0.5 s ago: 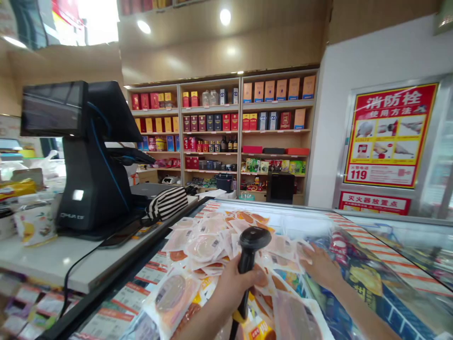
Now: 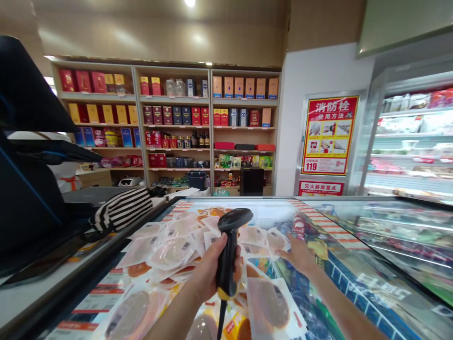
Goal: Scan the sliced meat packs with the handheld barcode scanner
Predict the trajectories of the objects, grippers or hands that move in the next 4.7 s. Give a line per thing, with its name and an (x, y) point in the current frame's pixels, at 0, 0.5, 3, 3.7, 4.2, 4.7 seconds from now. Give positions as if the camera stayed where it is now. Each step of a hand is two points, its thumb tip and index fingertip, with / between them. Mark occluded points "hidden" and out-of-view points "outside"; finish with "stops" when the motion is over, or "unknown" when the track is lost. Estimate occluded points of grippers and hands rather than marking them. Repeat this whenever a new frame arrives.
black handheld barcode scanner: (229, 247) hidden (242, 268) (255, 277) (248, 270) (246, 267)
sliced meat pack: (277, 244) hidden (348, 246) (348, 246) (348, 246) hidden
sliced meat pack: hidden hidden (297, 236) (294, 233) (318, 237) (339, 236)

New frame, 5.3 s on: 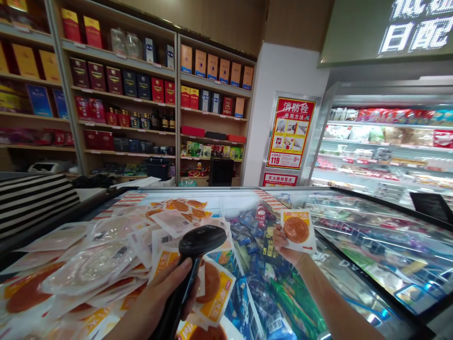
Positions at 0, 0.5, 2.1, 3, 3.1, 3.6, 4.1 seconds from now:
black handheld barcode scanner: (190, 269) (178, 268) (193, 284) (173, 265) (173, 263) (167, 263) (166, 265)
sliced meat pack: hidden hidden (235, 228) (271, 232) (276, 233) (293, 235) (293, 235)
left hand: (196, 259)/(200, 274) (186, 254)/(190, 277) (197, 267)/(207, 290) (178, 252)/(184, 277) (177, 250)/(186, 271) (172, 246)/(181, 260) (172, 247)/(179, 267)
right hand: (283, 229)/(284, 229) (305, 227)/(300, 230) (242, 240)/(244, 231) unknown

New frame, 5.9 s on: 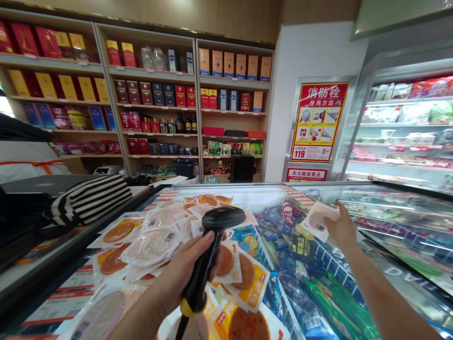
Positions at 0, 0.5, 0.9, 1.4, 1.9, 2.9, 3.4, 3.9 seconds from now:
black handheld barcode scanner: (211, 247) (207, 247) (196, 246) (201, 247) (208, 252) (217, 263) (214, 258) (206, 254)
sliced meat pack: (319, 221) (327, 233) (327, 233) (327, 233) (327, 233) (327, 233) (327, 233) hidden
sliced meat pack: (246, 276) (246, 276) (247, 278) (267, 240) (281, 219) (280, 217) (274, 219) (313, 223)
left hand: (215, 234)/(223, 255) (211, 232)/(217, 254) (203, 231)/(205, 247) (204, 232)/(209, 248) (211, 238)/(217, 257) (216, 248)/(229, 256) (216, 247)/(228, 255) (210, 239)/(215, 257)
right hand: (322, 215)/(334, 201) (272, 238)/(275, 241) (252, 274)/(254, 261) (276, 231)/(274, 223) (289, 219)/(285, 220) (294, 218)/(291, 214) (289, 220)/(285, 216) (327, 221)/(325, 217)

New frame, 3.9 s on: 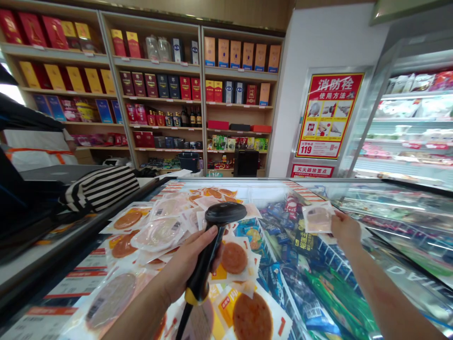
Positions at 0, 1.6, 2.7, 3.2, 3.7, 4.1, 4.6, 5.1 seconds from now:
black handheld barcode scanner: (212, 242) (212, 241) (229, 260) (230, 258) (210, 241) (204, 237) (208, 239) (216, 246)
sliced meat pack: (319, 218) (334, 224) (334, 224) (334, 224) hidden hidden hidden hidden
sliced meat pack: (233, 258) (292, 211) (287, 211) (289, 210) (332, 223) stops
left hand: (217, 228)/(222, 245) (214, 229)/(222, 246) (234, 246)/(235, 264) (235, 249)/(238, 266) (212, 230)/(215, 248) (211, 225)/(215, 239) (213, 227)/(217, 242) (220, 232)/(227, 247)
right hand: (334, 217)/(331, 213) (295, 216)/(292, 212) (298, 214)/(295, 210) (301, 213)/(297, 210) (348, 215)/(352, 210) (251, 239)/(249, 221) (287, 220)/(284, 217) (285, 218)/(285, 208)

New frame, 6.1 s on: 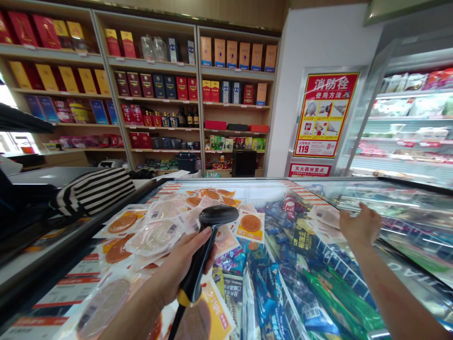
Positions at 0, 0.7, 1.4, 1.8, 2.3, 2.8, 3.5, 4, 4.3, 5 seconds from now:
black handheld barcode scanner: (207, 244) (206, 243) (216, 253) (213, 251) (211, 247) (204, 243) (202, 241) (196, 240) (197, 240) (214, 254)
sliced meat pack: (251, 225) (276, 210) (282, 205) (282, 205) (284, 206) (322, 216) (317, 216) stops
sliced meat pack: hidden (246, 212) (246, 212) (246, 212) (246, 212) (246, 212) (244, 212) (242, 213) (249, 211) (278, 208)
left hand: (208, 233)/(213, 250) (210, 230)/(214, 248) (218, 240)/(222, 256) (217, 238)/(224, 247) (215, 236)/(219, 249) (209, 229)/(213, 245) (207, 227)/(213, 236) (204, 227)/(207, 243) (204, 226)/(207, 244) (219, 237)/(224, 251)

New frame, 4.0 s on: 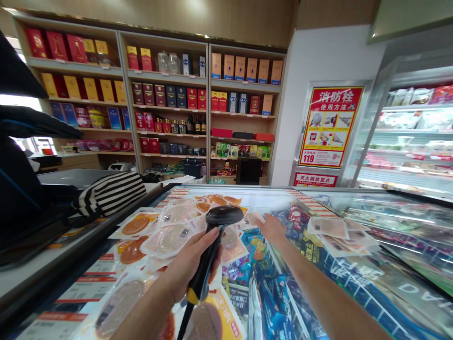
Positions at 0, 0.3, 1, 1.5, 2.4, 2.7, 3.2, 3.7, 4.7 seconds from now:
black handheld barcode scanner: (212, 244) (213, 244) (229, 259) (221, 250) (140, 258) (166, 257) (208, 238) (222, 255) (211, 247)
sliced meat pack: (253, 220) (259, 218) (288, 217) (300, 218) (321, 229) (321, 229) (321, 229) (321, 229) hidden
sliced meat pack: hidden hidden hidden hidden hidden hidden (240, 234) (280, 224) (314, 226)
sliced meat pack: (211, 319) (211, 319) (211, 319) (211, 319) (200, 294) (211, 295) (232, 273) stops
left hand: (220, 231)/(222, 248) (220, 231)/(222, 248) (234, 243)/(238, 256) (225, 235)/(229, 251) (147, 246)/(156, 254) (174, 241)/(179, 266) (211, 223)/(215, 243) (226, 241)/(232, 253) (214, 234)/(219, 253)
right hand: (256, 220)/(264, 220) (262, 226)/(267, 221) (292, 223)/(291, 216) (304, 221)/(310, 214) outside (194, 308)/(178, 298) (242, 237)/(247, 224) (287, 222)/(284, 219) (319, 224)/(323, 224)

